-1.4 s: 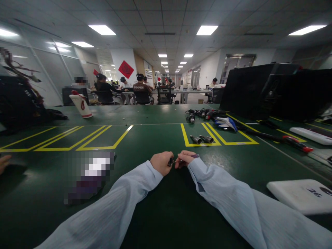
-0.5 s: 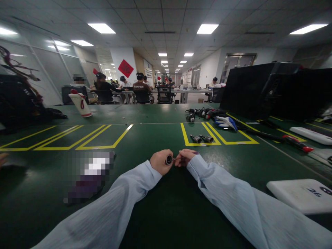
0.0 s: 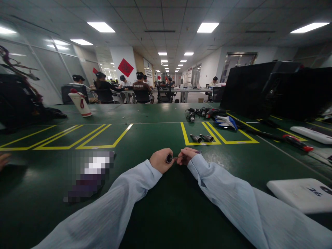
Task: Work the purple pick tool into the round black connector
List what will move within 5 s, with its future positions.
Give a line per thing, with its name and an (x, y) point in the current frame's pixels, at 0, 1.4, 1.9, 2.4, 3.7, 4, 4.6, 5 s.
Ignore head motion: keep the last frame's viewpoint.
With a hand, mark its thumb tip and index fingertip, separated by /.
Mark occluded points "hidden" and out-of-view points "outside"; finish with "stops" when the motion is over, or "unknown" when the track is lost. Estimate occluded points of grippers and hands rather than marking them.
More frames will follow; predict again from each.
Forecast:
round black metal connector: (169, 158) (170, 158) (169, 156) (169, 153) (166, 150) (169, 153) stops
left hand: (174, 159)/(171, 158) (172, 159)/(173, 159) (177, 165)/(175, 160) (166, 158)/(172, 152) (166, 154)/(170, 146) (171, 160)/(174, 149) stops
right hand: (180, 150)/(181, 156) (185, 147)/(184, 153) (189, 145)/(193, 155) (185, 147)/(189, 156) (181, 149)/(183, 158) (180, 150)/(183, 159) (184, 147)/(186, 157) (182, 147)/(183, 156)

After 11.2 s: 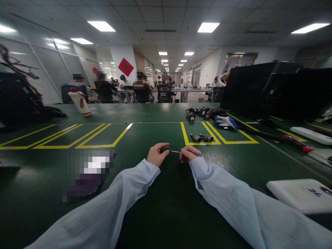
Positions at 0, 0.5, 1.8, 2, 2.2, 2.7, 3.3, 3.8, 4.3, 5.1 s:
round black metal connector: (167, 149) (181, 181) (193, 203) (190, 195) (182, 184) (181, 176) stops
purple-handled pick tool: (184, 154) (190, 152) (205, 161) (209, 156) (215, 149) (219, 184) (216, 176) (208, 182) (211, 184) (209, 182)
small metal ring washer: hidden hidden (203, 217) (203, 217) (203, 217) (203, 217) (193, 201) hidden hidden hidden
small metal ring washer: hidden hidden hidden (198, 213) (198, 213) (198, 213) (198, 213) (198, 213) (198, 213) (190, 207)
left hand: (169, 151)/(170, 145) (181, 181)/(188, 177) (198, 211)/(204, 201) (190, 204)/(200, 198) (183, 187)/(190, 177) (179, 177)/(184, 169) (178, 173)/(180, 164) (181, 178)/(182, 166) (181, 177)/(182, 171) (182, 179)/(183, 167)
right hand: (181, 149)/(183, 154) (188, 145)/(190, 153) (201, 153)/(204, 161) (202, 154)/(204, 156) (213, 146)/(209, 148) (209, 188)/(216, 199) (207, 174)/(211, 187) (197, 184)/(195, 186) (199, 184)/(199, 192) (199, 181)/(204, 194)

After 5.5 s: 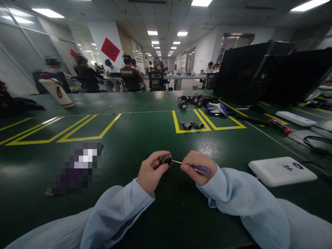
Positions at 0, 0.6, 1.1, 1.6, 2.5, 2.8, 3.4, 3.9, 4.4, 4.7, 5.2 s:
round black metal connector: (167, 161) (167, 164) (167, 163) (167, 161) (167, 151) (161, 135) (159, 132) stops
purple-handled pick tool: (195, 167) (192, 176) (198, 175) (196, 169) (185, 161) (173, 137) (170, 137) (171, 137) stops
small metal ring washer: (183, 205) (183, 205) (183, 205) (176, 194) hidden hidden hidden hidden hidden hidden hidden
left hand: (170, 164)/(169, 153) (168, 162)/(170, 157) (169, 162)/(169, 155) (168, 166)/(169, 155) (168, 152)/(168, 147) (160, 134)/(161, 130) stops
right hand: (183, 168)/(182, 173) (179, 176)/(178, 177) (185, 181)/(195, 193) (186, 167)/(191, 181) (174, 160)/(172, 163) (167, 135)/(166, 134) (164, 137)/(164, 138) (165, 136)/(165, 137) (164, 137)/(165, 138) (164, 137)/(166, 138) (166, 136)/(167, 137)

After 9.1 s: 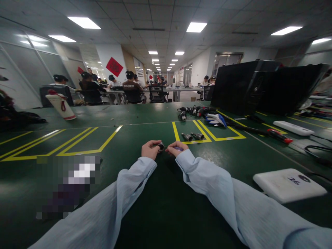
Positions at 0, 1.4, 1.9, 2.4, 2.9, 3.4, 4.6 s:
left hand: (161, 147)/(161, 142) (165, 151)/(164, 145) (166, 153)/(164, 150) (166, 153)/(164, 152) stops

